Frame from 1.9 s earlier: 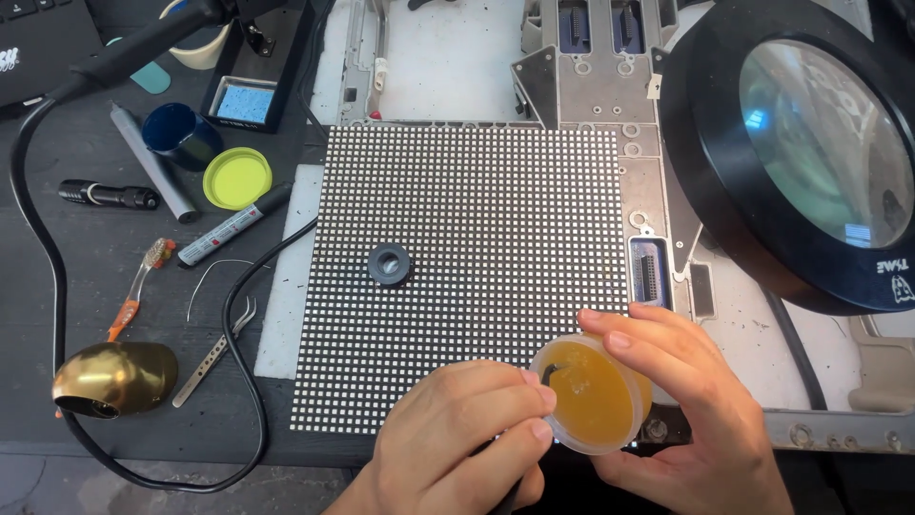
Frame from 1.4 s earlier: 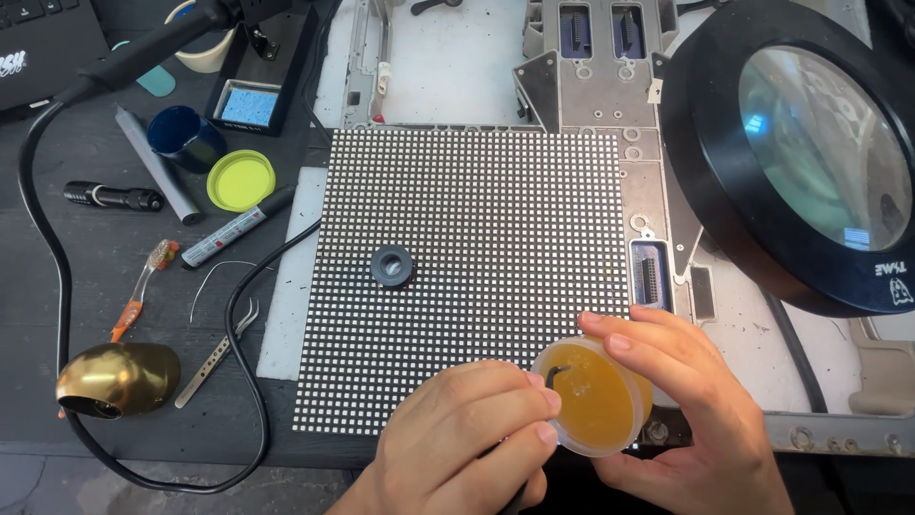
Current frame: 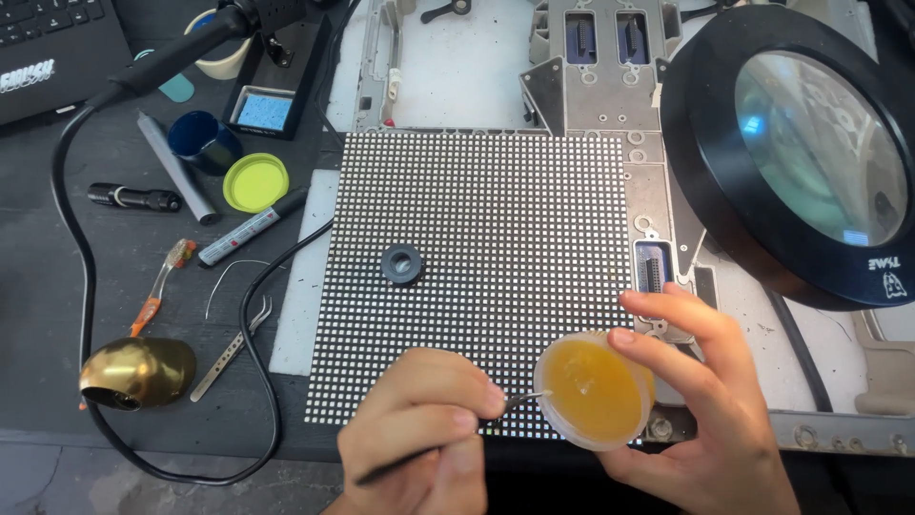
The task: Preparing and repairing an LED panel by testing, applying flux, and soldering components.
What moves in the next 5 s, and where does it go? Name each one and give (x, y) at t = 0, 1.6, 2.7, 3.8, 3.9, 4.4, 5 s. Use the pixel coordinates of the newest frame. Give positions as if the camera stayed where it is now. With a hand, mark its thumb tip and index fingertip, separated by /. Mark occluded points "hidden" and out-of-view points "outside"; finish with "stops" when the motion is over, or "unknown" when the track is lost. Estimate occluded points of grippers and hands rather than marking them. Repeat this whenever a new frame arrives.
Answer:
round tub of amber flux: (593, 391) (609, 321) stops
black curved tweezers: (450, 438) (396, 472) (493, 473) (497, 443) (498, 456) (502, 508) (451, 459)
left hand: (459, 432)/(459, 421) (420, 451)/(399, 459) (493, 501)/(507, 478) (474, 480)/(507, 462) (479, 477)/(506, 460) outside (460, 480)/(425, 473)
right hand: (585, 421)/(619, 336) (700, 448)/(732, 400) (551, 465)/(555, 450) (539, 476)/(538, 470) (525, 479)/(519, 457) (525, 482)/(535, 464) (557, 464)/(574, 456)

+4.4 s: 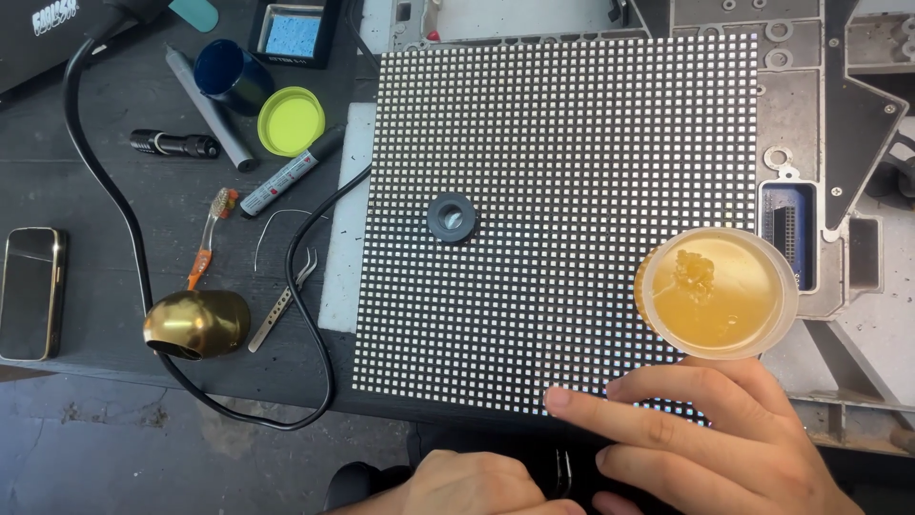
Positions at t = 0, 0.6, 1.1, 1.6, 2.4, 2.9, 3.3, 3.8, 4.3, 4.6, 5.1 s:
black curved tweezers: (562, 484) (510, 464) (559, 453) (553, 448) (545, 448) (517, 450) (552, 461) stops
left hand: (559, 514)/outside (517, 491)/(475, 482) (559, 494)/(558, 466) (552, 487)/(555, 461) (551, 483)/(551, 471) (517, 485)/(483, 491) (533, 494)/(541, 475) (545, 490)/(551, 473) stops
right hand: (596, 486)/(609, 461) (638, 469)/(662, 462) (645, 471)/(672, 467) (638, 474)/(670, 473) (637, 475)/(667, 474) (642, 474)/(664, 471) (646, 480)/(666, 472) (638, 478)/(667, 480) (644, 487)/(663, 476) stops

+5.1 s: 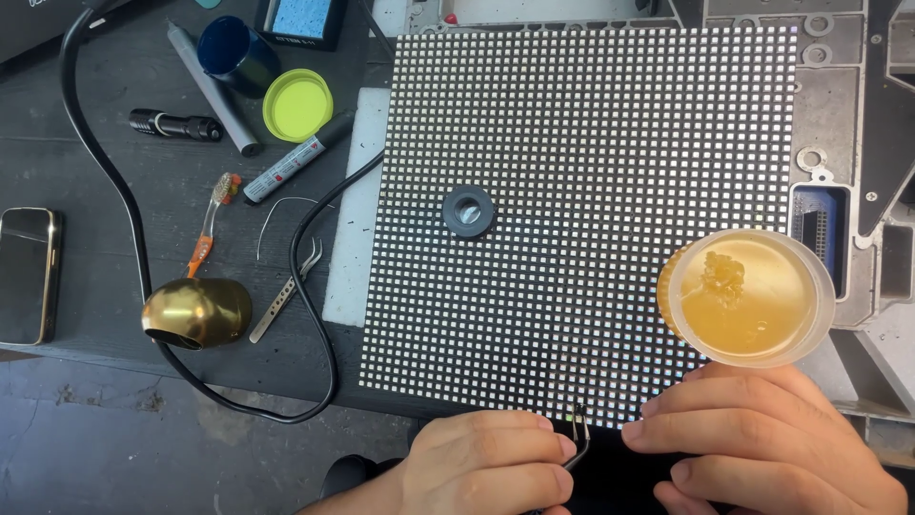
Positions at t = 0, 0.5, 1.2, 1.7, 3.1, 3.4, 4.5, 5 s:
black curved tweezers: (566, 468) (565, 468) (561, 465) (474, 489) (530, 258) stops
small black spool of copper wire: (469, 210) (469, 210) (469, 210) (469, 210) (514, 247) (560, 293) (780, 512) outside
left hand: (562, 501)/(567, 476) (560, 502)/(563, 474) (568, 496)/(566, 469) outside (552, 337)/(569, 283) unknown
right hand: (656, 491)/(680, 482) (652, 486)/(682, 483) (651, 486)/(681, 484) (656, 475)/(685, 483) outside outside/(810, 507) outside outside

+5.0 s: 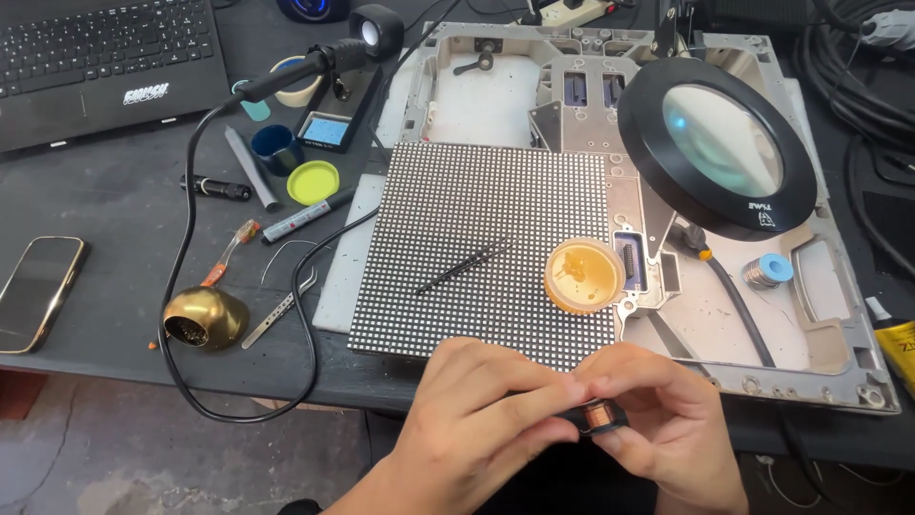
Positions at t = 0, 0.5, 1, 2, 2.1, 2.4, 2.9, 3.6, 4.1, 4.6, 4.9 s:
small black spool of copper wire: (599, 416) (601, 413) (588, 416) (604, 385) (592, 378) (580, 363) (569, 356) stops
black soldering iron: (286, 76) (286, 76) (286, 76) (286, 76) (286, 76) (286, 76) (286, 76) (286, 76) (286, 76) (286, 76) (255, 85)
left hand: (569, 426)/(577, 387) (551, 414)/(576, 405) (565, 409)/(564, 412) (496, 398)/(494, 392) (510, 364)/(506, 372) (511, 362)/(516, 365) (507, 356)/(516, 355) (515, 338)/(522, 336) (364, 268)/(374, 249) (280, 109)/(247, 115) (255, 81)/(257, 71)
right hand: (600, 430)/(594, 393) (598, 425)/(601, 393) (588, 434)/(582, 387) (604, 377)/(587, 368) (593, 371)/(578, 363) (574, 358)/(564, 352) (571, 339)/(554, 323) (578, 362)/(581, 331) (705, 348)/(688, 317) (671, 337)/(651, 303) (667, 294)/(645, 303)

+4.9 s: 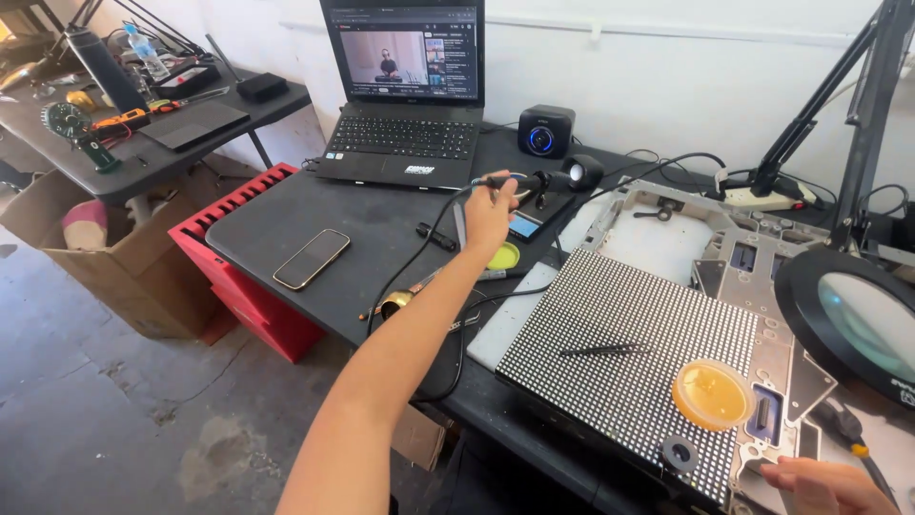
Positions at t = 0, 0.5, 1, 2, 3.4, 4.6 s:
black soldering iron: (508, 182) (346, 222) (278, 267) (222, 265) hidden (644, 420)
bent piece of solder wire: (462, 289) (462, 289) (462, 289) (438, 271) outside outside
left hand: (510, 179)/(511, 174) (278, 244)/(300, 222) (274, 278)/(255, 261) (222, 274)/(214, 258) unknown
right hand: (796, 463)/(769, 468) (864, 491)/(827, 493) outside/(661, 475) (461, 286)/(449, 293) outside (737, 514)/outside

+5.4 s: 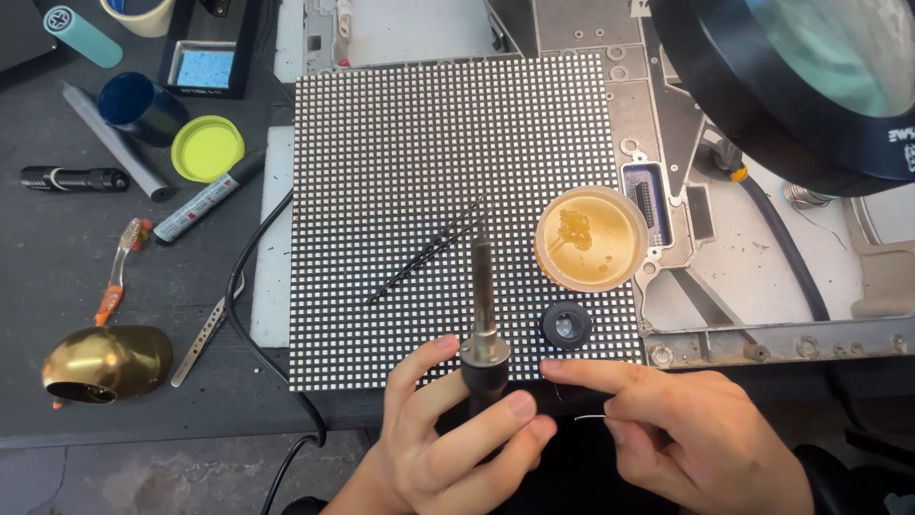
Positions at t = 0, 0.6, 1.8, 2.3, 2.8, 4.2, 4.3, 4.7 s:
black soldering iron: (485, 365) (476, 364) (503, 361) (449, 454) (312, 408) (330, 359) stops
bent piece of solder wire: (595, 416) (592, 418) (590, 422) (581, 411) (578, 413) (566, 399) stops
left hand: (542, 418)/(531, 431) (523, 412)/(534, 425) (530, 405)/(548, 411) outside/(404, 483) (311, 436)/(343, 384) (340, 354)/(351, 334) (338, 358)/(351, 333) (341, 362)/(355, 333)
right hand: (617, 422)/(625, 429) (610, 414)/(621, 424) (608, 419)/(629, 439) (593, 415)/(607, 418) (587, 413)/(598, 419) (572, 407)/(586, 407) (572, 406)/(587, 412) (570, 403)/(593, 419)

